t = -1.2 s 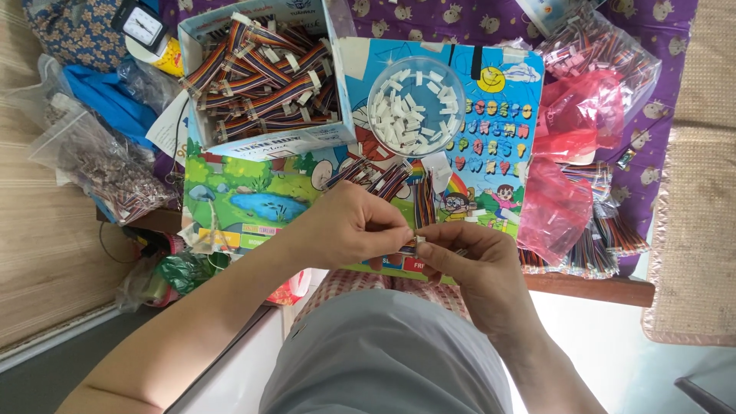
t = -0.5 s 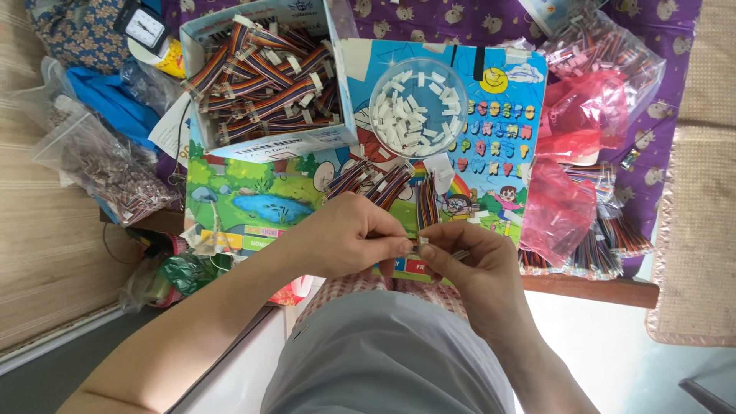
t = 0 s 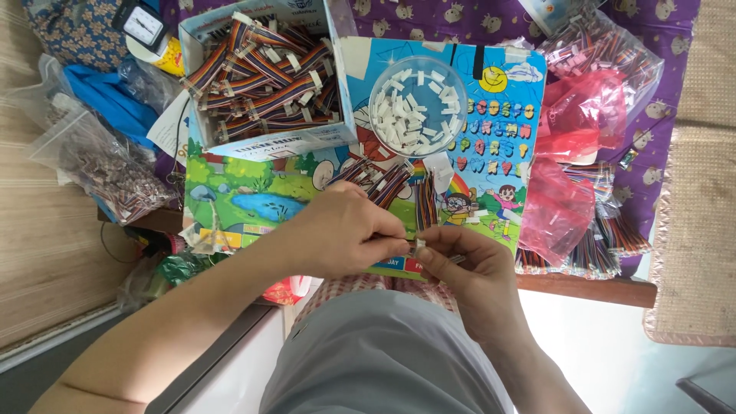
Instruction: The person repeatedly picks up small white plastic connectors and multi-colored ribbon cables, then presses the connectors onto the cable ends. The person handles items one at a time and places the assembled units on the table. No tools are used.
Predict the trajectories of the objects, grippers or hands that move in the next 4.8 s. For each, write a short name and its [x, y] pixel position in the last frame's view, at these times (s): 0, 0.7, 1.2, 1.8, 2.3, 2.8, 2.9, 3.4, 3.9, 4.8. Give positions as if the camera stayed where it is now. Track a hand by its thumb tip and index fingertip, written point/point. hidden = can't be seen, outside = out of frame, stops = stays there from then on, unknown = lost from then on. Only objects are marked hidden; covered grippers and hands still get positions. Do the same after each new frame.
multi-colored ribbon cable: [411, 247] [282, 64] hidden hidden hidden hidden hidden hidden hidden hidden
multi-colored ribbon cable: hidden hidden [348, 189] [388, 200] [396, 200] [402, 262] [398, 268] [408, 229] [409, 239] [413, 260]
small white plastic connector: hidden hidden hidden hidden hidden hidden hidden [437, 233] [435, 244] [429, 259]
left hand: [407, 245]/[381, 258] [309, 90]/[307, 72] [348, 203]/[338, 207] [403, 225]/[407, 222] [414, 211]/[421, 214] [433, 250]/[424, 267] [429, 254]/[419, 268] [412, 232]/[423, 229] [409, 252]/[422, 248] [408, 270]/[414, 274]
right hand: [419, 252]/[420, 239] [465, 211]/[455, 199] [428, 226]/[418, 221] [407, 229]/[384, 228] [404, 239]/[394, 261] [424, 215]/[411, 219] [422, 218]/[406, 220] [445, 240]/[433, 194] [439, 245]/[427, 228] [438, 267]/[430, 250]

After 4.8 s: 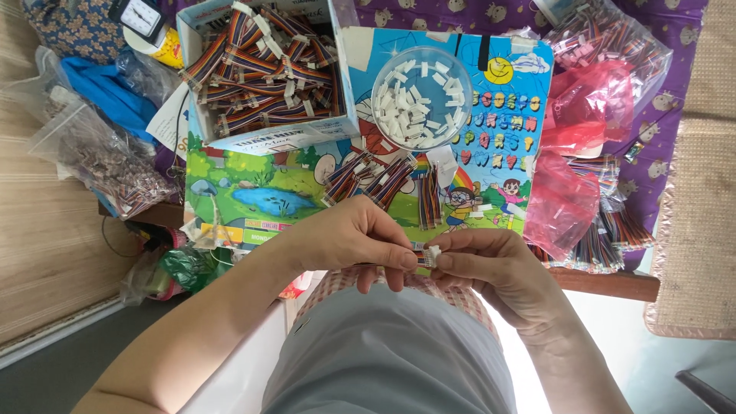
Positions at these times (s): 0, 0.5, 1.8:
small white plastic connector: [434, 254] [433, 255] [429, 269]
right hand: [443, 263]/[435, 245] [443, 262]/[437, 247] [438, 276]/[428, 260]

